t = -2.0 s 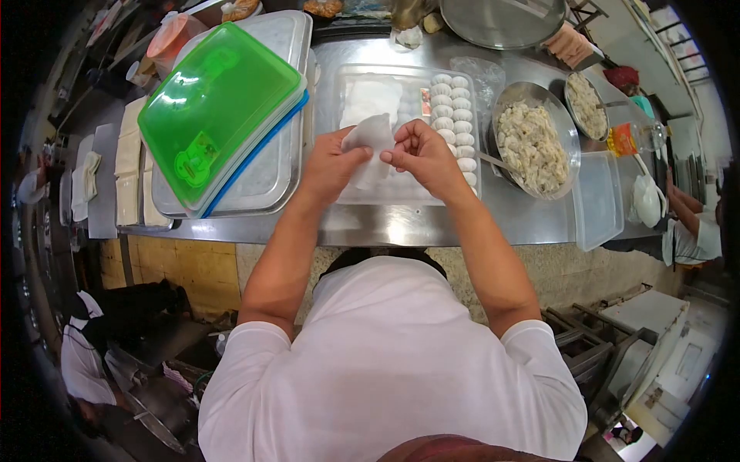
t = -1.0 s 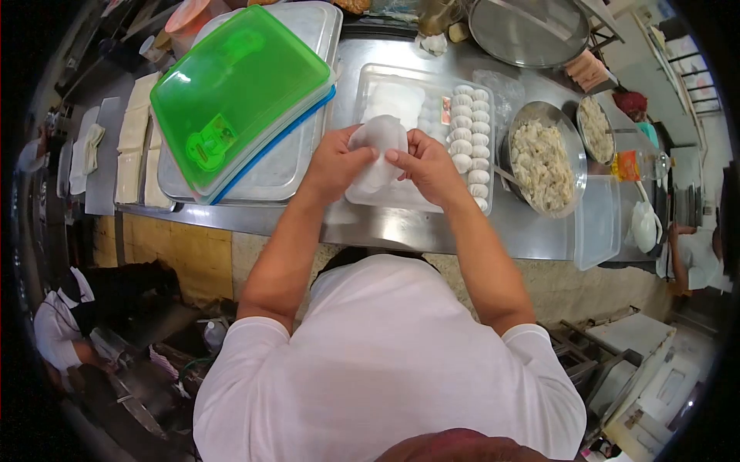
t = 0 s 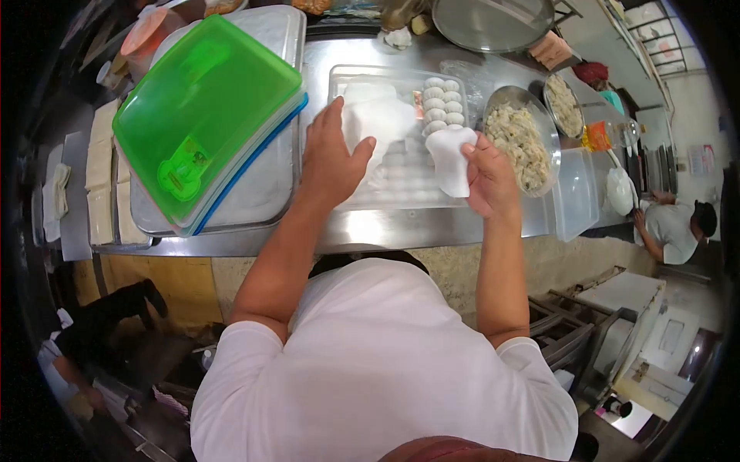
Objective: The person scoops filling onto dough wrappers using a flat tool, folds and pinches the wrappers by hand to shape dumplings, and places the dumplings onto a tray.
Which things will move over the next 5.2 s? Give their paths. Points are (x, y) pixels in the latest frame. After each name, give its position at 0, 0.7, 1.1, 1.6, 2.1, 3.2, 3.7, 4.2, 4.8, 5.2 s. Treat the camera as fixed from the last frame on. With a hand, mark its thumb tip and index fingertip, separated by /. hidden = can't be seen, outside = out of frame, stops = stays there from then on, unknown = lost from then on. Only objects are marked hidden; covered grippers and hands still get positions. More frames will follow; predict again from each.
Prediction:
round white dough wrapper: (451, 159) (529, 209) (527, 225) (526, 218) (523, 211) (531, 216) (530, 217) (524, 219) stops
flat metal spatula: hidden hidden (510, 175) (512, 170) (514, 178) (536, 212) (534, 212) (515, 175) (520, 177) (520, 182)
left hand: (367, 135)/(353, 103) (533, 206)/(536, 189) (497, 174)/(497, 167) (499, 170)/(501, 163) (497, 177)/(503, 169) (515, 209)/(528, 205) (510, 209)/(526, 206) (497, 167)/(500, 161) (504, 176)/(509, 170) (504, 178)/(509, 173)
right hand: (465, 143)/(456, 128) (549, 211)/(522, 187) (537, 219)/(527, 210) (544, 210)/(532, 202) (544, 201)/(533, 191) (553, 206)/(538, 198) (552, 207)/(535, 199) (543, 210)/(529, 202) stops

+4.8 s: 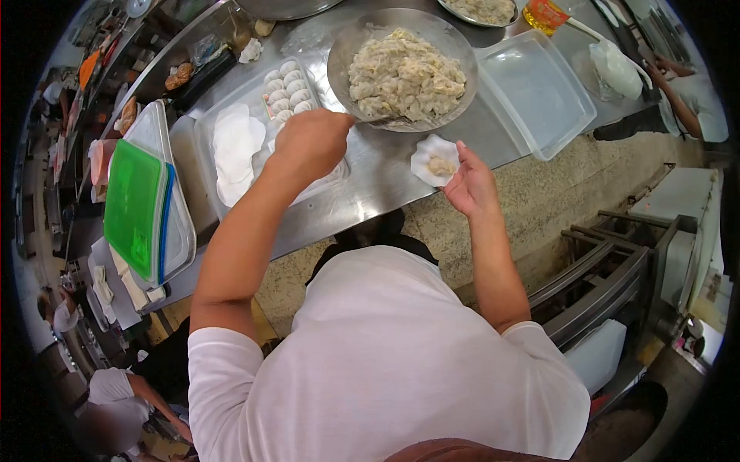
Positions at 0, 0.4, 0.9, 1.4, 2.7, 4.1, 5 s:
round white dough wrapper: (435, 161) (436, 159) (428, 155) (429, 153) (251, 223) (181, 260) (176, 251)
flat metal spatula: (369, 120) (373, 126) (389, 142) (396, 148) (340, 130) stops
left hand: (329, 136)/(350, 120) (333, 137)/(352, 123) (344, 152)/(365, 142) (347, 164)/(377, 148) (282, 240)/(252, 187) (195, 275)/(173, 249) (182, 259)/(170, 239)
right hand: (460, 140)/(438, 138) (460, 138)/(438, 136) (457, 132)/(433, 130) (453, 130)/(430, 128) (281, 235)/(272, 171) (195, 258)/(186, 253) (183, 252)/(180, 245)

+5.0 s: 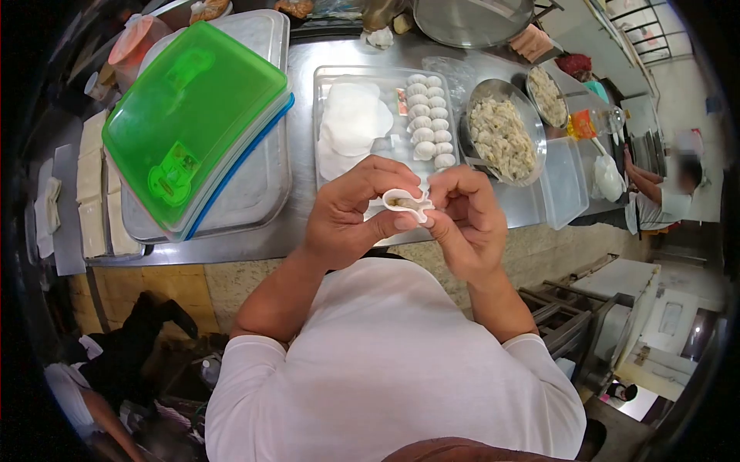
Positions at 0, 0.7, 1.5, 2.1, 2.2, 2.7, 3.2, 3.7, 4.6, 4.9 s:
round white dough wrapper: (401, 207) (411, 202) (449, 189) (436, 188) (423, 176) (427, 163) stops
left hand: (411, 221)/(412, 189) (413, 203)/(405, 191) (445, 174)/(453, 165) (448, 198)/(444, 171) (438, 186)/(433, 162) (431, 167)/(437, 153) (435, 167)/(420, 150) (365, 153)/(345, 145) unknown
right hand: (423, 213)/(426, 203) (428, 208)/(434, 200) (471, 200)/(475, 183) (457, 178)/(453, 192) (454, 179)/(449, 191) (463, 197)/(462, 199) (465, 195)/(463, 197) (410, 153)/(413, 144) (358, 131)/(365, 122) (355, 128)/(364, 119)

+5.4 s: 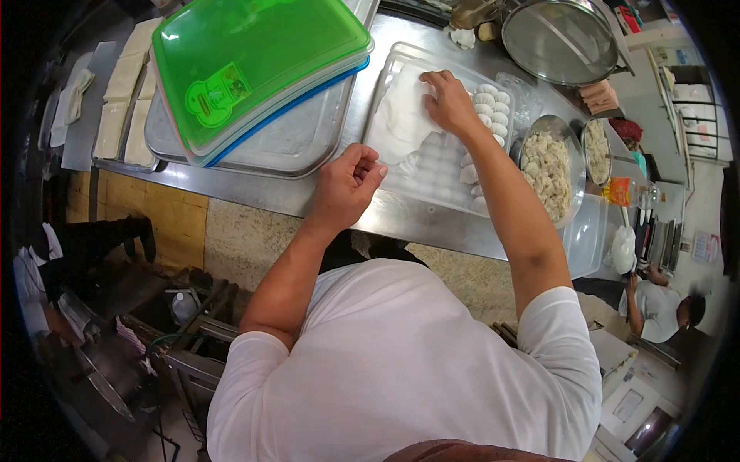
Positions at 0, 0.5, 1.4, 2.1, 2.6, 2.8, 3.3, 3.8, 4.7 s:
round white dough wrapper: (417, 110) (417, 110) (418, 110) (438, 111) (491, 140) (526, 178) (516, 238) (514, 235) (518, 227)
left hand: (384, 167)/(376, 158) (385, 166)/(377, 157) (392, 163)/(383, 153) (408, 157)/(400, 149) (515, 139)/(514, 124) (568, 201)/(572, 187) (521, 197)/(527, 191) (532, 188)/(539, 188) (525, 195)/(532, 193)
right hand: (424, 96)/(424, 86) (426, 94)/(418, 87) (430, 98)/(421, 94) (447, 102)/(449, 98) (533, 144)/(525, 131) (575, 197)/(552, 175) (550, 247)/(542, 234) (552, 245)/(543, 233) (555, 235)/(547, 223)

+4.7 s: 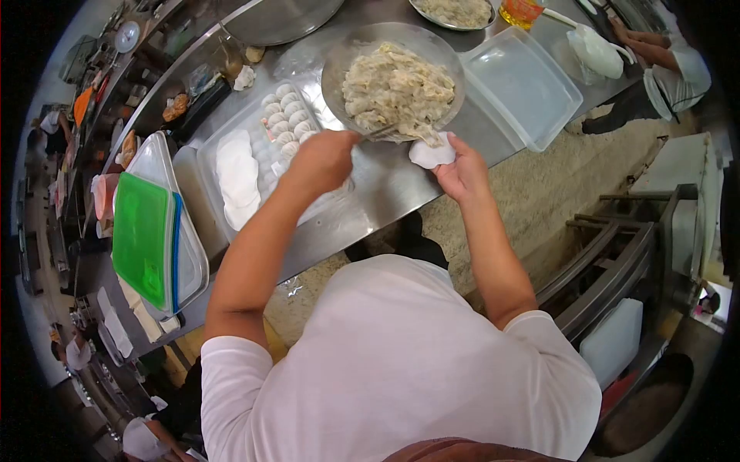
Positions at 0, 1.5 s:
flat metal spatula: (375, 135) (402, 160)
left hand: (337, 150)/(355, 134) (357, 169)/(379, 159)

